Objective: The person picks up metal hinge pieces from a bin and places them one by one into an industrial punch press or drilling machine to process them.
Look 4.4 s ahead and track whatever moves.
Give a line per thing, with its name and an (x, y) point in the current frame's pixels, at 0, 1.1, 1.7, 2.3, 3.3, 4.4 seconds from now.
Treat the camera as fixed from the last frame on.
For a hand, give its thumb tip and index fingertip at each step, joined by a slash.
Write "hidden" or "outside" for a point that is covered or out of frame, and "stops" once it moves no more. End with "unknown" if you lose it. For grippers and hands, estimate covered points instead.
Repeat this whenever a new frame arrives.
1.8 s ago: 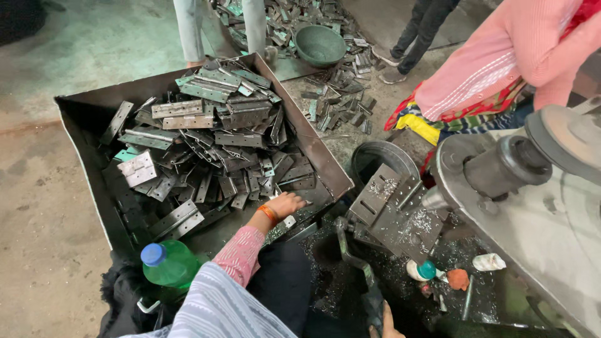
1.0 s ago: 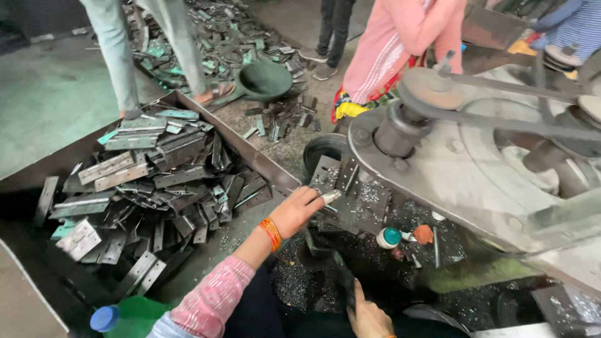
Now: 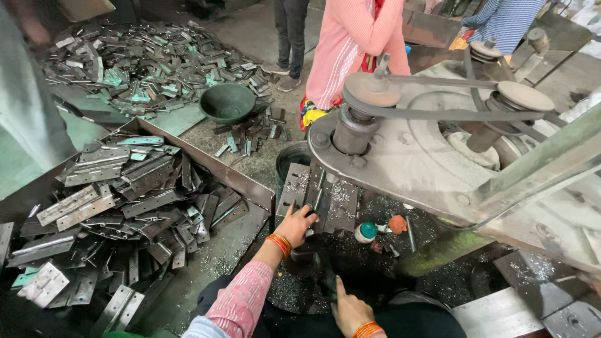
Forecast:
steel hinge: (317, 198) (321, 180) (319, 184) (319, 178) (319, 205) (331, 208)
bent metal machine lever with dark grip: (326, 268) (329, 284) (325, 292) (330, 280) (333, 274) (328, 267)
left hand: (302, 236)/(316, 217) (314, 216)/(313, 210) (317, 210)/(317, 204) (319, 205)/(316, 195) (315, 240)/(314, 229) (303, 205)/(301, 199)
right hand: (333, 309)/(340, 276) (334, 328)/(343, 293) (334, 335)/(339, 300) (339, 324)/(346, 285) (341, 314)/(347, 275) (348, 226)/(354, 224)

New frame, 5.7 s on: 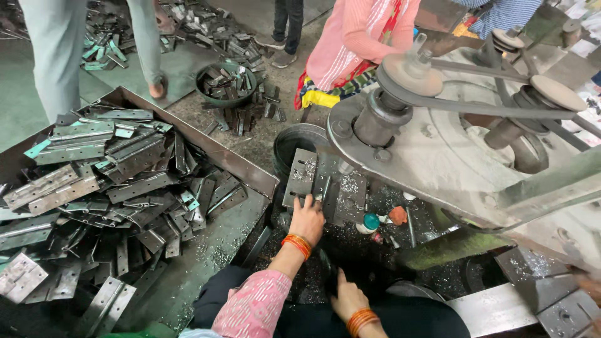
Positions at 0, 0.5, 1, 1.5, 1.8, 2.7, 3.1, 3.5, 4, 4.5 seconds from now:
steel hinge: (325, 189) (326, 187) (323, 181) (323, 182) (324, 179) (326, 173) hidden hidden hidden hidden
steel hinge with green patch: hidden hidden hidden hidden hidden hidden hidden hidden (130, 222) (207, 237)
bent metal machine lever with dark grip: (328, 266) (325, 277) (323, 272) (323, 266) (323, 284) (323, 285) (323, 260) (322, 252) stops
left hand: (318, 221)/(316, 216) (317, 219)/(316, 210) (318, 209)/(316, 205) (319, 208)/(317, 205) (319, 206)/(318, 200) (322, 203)/(319, 192) (296, 195)/(292, 185) (166, 213)/(141, 205) (143, 215)/(116, 228) (191, 243)/(184, 235)
right hand: (332, 295)/(342, 264) (325, 304)/(338, 276) (325, 300)/(337, 273) (331, 293)/(340, 266) (327, 314)/(338, 284) (326, 309)/(337, 282) (333, 292)/(339, 260) (333, 282)/(341, 253) (332, 279)/(340, 251) (329, 280)/(338, 255)

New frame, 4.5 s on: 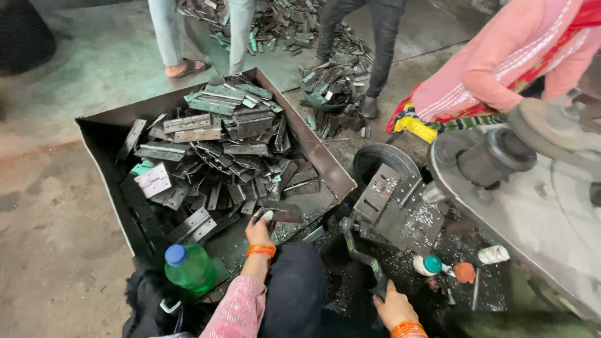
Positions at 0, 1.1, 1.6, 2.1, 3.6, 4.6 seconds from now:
steel hinge with green patch: (280, 212) (400, 234) (405, 200) (406, 202) (406, 205) (409, 201)
bent metal machine lever with dark grip: (375, 267) (399, 274) (393, 272) (383, 284) (384, 272) (375, 287)
left hand: (267, 212)/(263, 204) (383, 255)/(383, 242) (383, 239)/(383, 233) (385, 241)/(385, 232) (389, 230)/(387, 227) (396, 223)/(396, 219)
right hand: (375, 298)/(391, 280) (378, 303)/(396, 281) (378, 307)/(396, 285) (371, 318)/(389, 296) (374, 312)/(394, 288) (366, 327)/(388, 301)

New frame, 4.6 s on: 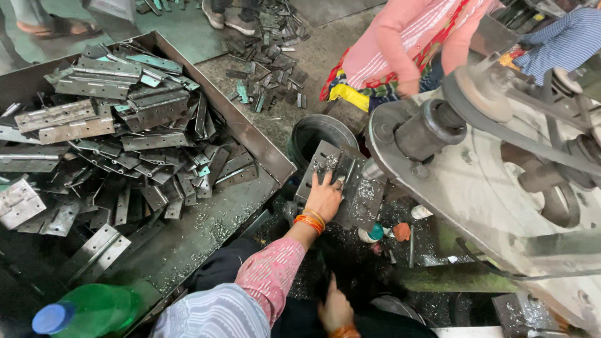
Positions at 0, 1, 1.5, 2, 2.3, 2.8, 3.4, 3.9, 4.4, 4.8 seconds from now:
steel hinge with green patch: (347, 173) (347, 166) (339, 193) (342, 199) (344, 212) (343, 206) (343, 199) (340, 196) (341, 188) (343, 181)
bent metal machine lever with dark grip: (321, 269) (319, 272) (336, 258) (335, 270) (342, 252) (342, 252) (342, 252) (352, 251) (324, 265) (332, 250)
left hand: (336, 197)/(335, 192) (338, 190)/(335, 182) (324, 229)/(322, 221) (332, 228)/(334, 218) (329, 200)/(323, 192) (322, 204)/(329, 185) (328, 221)/(329, 213) (323, 213)/(326, 204) (328, 216)/(329, 200) (333, 204)/(330, 199)
right hand: (318, 301)/(335, 271) (313, 301)/(331, 274) (331, 278)/(344, 249) (327, 282)/(343, 260) (350, 236)/(364, 225) (352, 233)/(352, 222) (366, 226)/(360, 218) (356, 266)/(354, 251) (316, 296)/(331, 269) (330, 280)/(342, 254)

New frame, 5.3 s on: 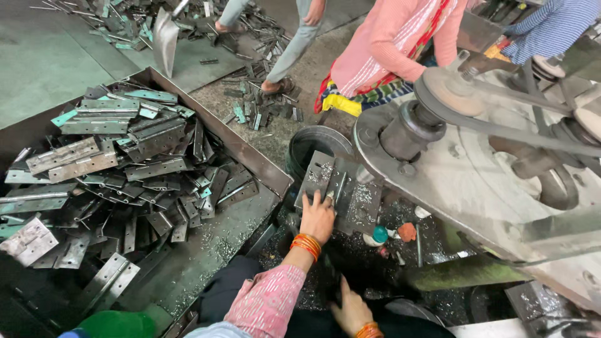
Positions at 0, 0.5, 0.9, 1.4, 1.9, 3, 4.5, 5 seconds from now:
steel hinge: hidden hidden hidden hidden (202, 203) (278, 202) (340, 175) (338, 187)
bent metal machine lever with dark grip: (331, 272) (325, 287) (330, 271) (326, 285) (324, 259) (331, 261) (332, 266) (330, 279)
left hand: (330, 214)/(329, 207) (335, 211)/(335, 201) (334, 213)/(331, 204) (331, 206)/(328, 190) (211, 206)/(191, 197) (268, 222)/(258, 200) (330, 222)/(328, 216) (331, 220)/(329, 216)
right hand: (332, 306)/(343, 274) (323, 315)/(338, 286) (337, 301)/(346, 272) (324, 310)/(340, 280) (337, 287)/(345, 259) (334, 288)/(342, 261) (338, 300)/(347, 271) (332, 310)/(344, 280)

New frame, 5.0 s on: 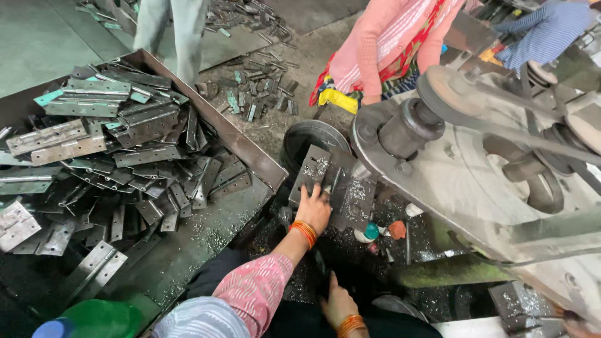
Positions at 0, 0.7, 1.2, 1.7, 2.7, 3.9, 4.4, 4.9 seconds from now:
steel hinge: (334, 178) (337, 180) (337, 172) (339, 169) (335, 199) (338, 199) (337, 189) (338, 183)
bent metal machine lever with dark grip: (321, 268) (322, 273) (316, 276) (326, 260) (329, 255) (342, 249) (327, 262) (330, 253)
left hand: (326, 211)/(323, 207) (326, 208)/(327, 198) (330, 200)/(330, 190) (332, 197)/(332, 184) (322, 230)/(325, 216) (327, 216)/(327, 200) (326, 220)/(328, 204) (326, 209)/(326, 199)
right hand: (322, 298)/(335, 270) (318, 301)/(334, 271) (315, 298)/(330, 272) (328, 293)/(339, 264) (331, 286)/(343, 257) (346, 236)/(342, 216) (327, 294)/(342, 268) (331, 284)/(343, 257)

